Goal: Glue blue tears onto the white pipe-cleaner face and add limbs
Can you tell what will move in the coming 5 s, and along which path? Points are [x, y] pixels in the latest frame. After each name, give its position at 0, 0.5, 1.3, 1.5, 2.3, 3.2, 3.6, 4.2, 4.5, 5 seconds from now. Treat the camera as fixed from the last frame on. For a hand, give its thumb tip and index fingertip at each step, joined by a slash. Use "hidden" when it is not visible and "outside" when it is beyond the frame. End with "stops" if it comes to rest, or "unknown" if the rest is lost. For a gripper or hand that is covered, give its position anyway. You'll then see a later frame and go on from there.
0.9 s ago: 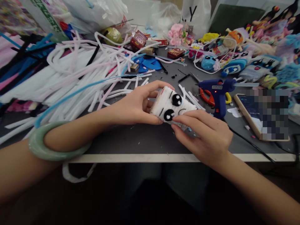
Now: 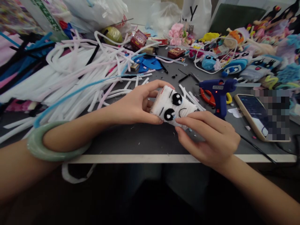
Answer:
white pipe-cleaner sad face: [173, 106] [172, 106] [172, 106] [172, 107] [150, 106] [159, 117] [161, 119] [165, 118] [161, 106] [147, 83]
left hand: [163, 124]/[173, 92] [165, 125]/[174, 92] [163, 124]/[174, 91] [163, 123]/[175, 90] [133, 108]/[159, 85] [148, 107]/[171, 89] [154, 110]/[170, 90] [158, 110]/[170, 92] [152, 93]/[167, 81] [139, 54]/[163, 68]
right hand: [177, 125]/[176, 124] [177, 123]/[174, 119] [180, 118]/[179, 118] [181, 120]/[179, 122] [206, 124]/[211, 129] [173, 119]/[166, 116] [173, 117]/[165, 117] [177, 110]/[169, 113] [261, 79]/[248, 77] [219, 99]/[231, 107]

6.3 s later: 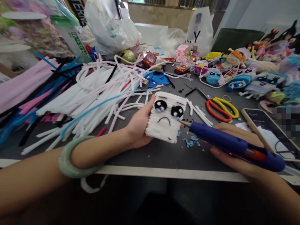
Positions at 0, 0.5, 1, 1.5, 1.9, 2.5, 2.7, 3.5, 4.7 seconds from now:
left hand: [156, 95]/[177, 97] [158, 98]/[175, 96] [157, 98]/[180, 100] [157, 99]/[180, 102] [157, 99]/[181, 102] [157, 97]/[180, 102] [156, 98]/[181, 104] [156, 99]/[179, 104] [154, 98]/[178, 105]
right hand: [209, 146]/[211, 144] [211, 146]/[217, 149] [211, 146]/[218, 151] [211, 146]/[219, 151] [211, 145]/[221, 151] [211, 147]/[221, 151] [212, 147]/[219, 151] [211, 146]/[221, 152] [211, 146]/[216, 151]

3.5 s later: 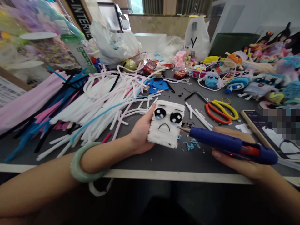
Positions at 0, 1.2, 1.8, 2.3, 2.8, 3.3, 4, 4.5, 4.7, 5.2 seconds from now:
blue hot glue gun: [230, 143] [230, 143] [228, 144] [228, 145] [228, 144] [229, 143] [231, 145] [230, 146] [230, 145] [235, 128]

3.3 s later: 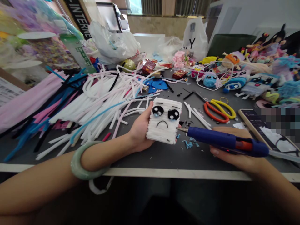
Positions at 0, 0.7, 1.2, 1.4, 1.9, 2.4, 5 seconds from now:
white pipe-cleaner sad face: [164, 121] [165, 120] [165, 120] [165, 120] [164, 120] [163, 119] [156, 116]
blue hot glue gun: [226, 140] [227, 142] [226, 143] [227, 142] [231, 126] [235, 113] [223, 108]
left hand: [153, 103]/[177, 108] [153, 102]/[177, 108] [153, 102]/[177, 107] [154, 101]/[177, 106] [153, 102]/[176, 105] [153, 101]/[176, 105] [148, 100]/[170, 103]

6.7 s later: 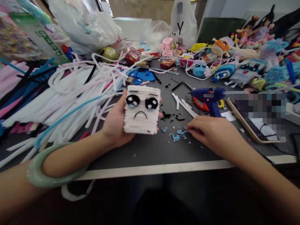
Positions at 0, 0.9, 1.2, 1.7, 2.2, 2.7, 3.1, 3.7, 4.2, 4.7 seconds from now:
white pipe-cleaner sad face: [142, 110] [143, 110] [143, 110] [148, 116] [152, 119] [153, 119] [154, 119] [152, 117] [146, 111] [147, 112]
small light-blue tear piece: hidden hidden hidden [173, 124] [168, 125] [168, 125] [168, 124] [158, 114] stops
left hand: [136, 91]/[156, 91] [132, 89]/[157, 91] [132, 90]/[156, 90] [133, 93]/[162, 98] [138, 96]/[160, 105] [139, 98]/[161, 99] [138, 100]/[163, 102] [131, 95]/[159, 103] [131, 90]/[151, 94] [130, 92]/[151, 95]
right hand: [191, 129]/[190, 133] [200, 117]/[200, 118] [201, 115]/[198, 117] [176, 122]/[172, 127] [171, 126]/[166, 130] [170, 127]/[164, 128] [170, 130]/[165, 129] [189, 118]/[184, 116] [188, 130]/[188, 136] [191, 136]/[190, 142]

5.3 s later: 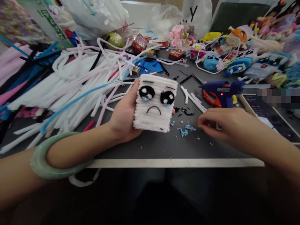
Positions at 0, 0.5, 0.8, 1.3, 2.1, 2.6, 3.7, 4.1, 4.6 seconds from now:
white pipe-cleaner sad face: [156, 104] [157, 107] [160, 110] [162, 112] [162, 112] [162, 113] [159, 110] stops
left hand: [140, 80]/[160, 86] [139, 82]/[161, 89] [142, 85]/[171, 92] [140, 85]/[174, 92] [141, 87]/[170, 91] [142, 87]/[173, 92] [145, 83]/[163, 92] stops
right hand: [204, 124]/[204, 129] [190, 125]/[190, 131] [184, 123]/[182, 129] [182, 124]/[181, 131] [182, 134]/[178, 137] [179, 133]/[176, 132] [203, 127]/[199, 131] [197, 129]/[195, 132] [201, 125]/[200, 132]

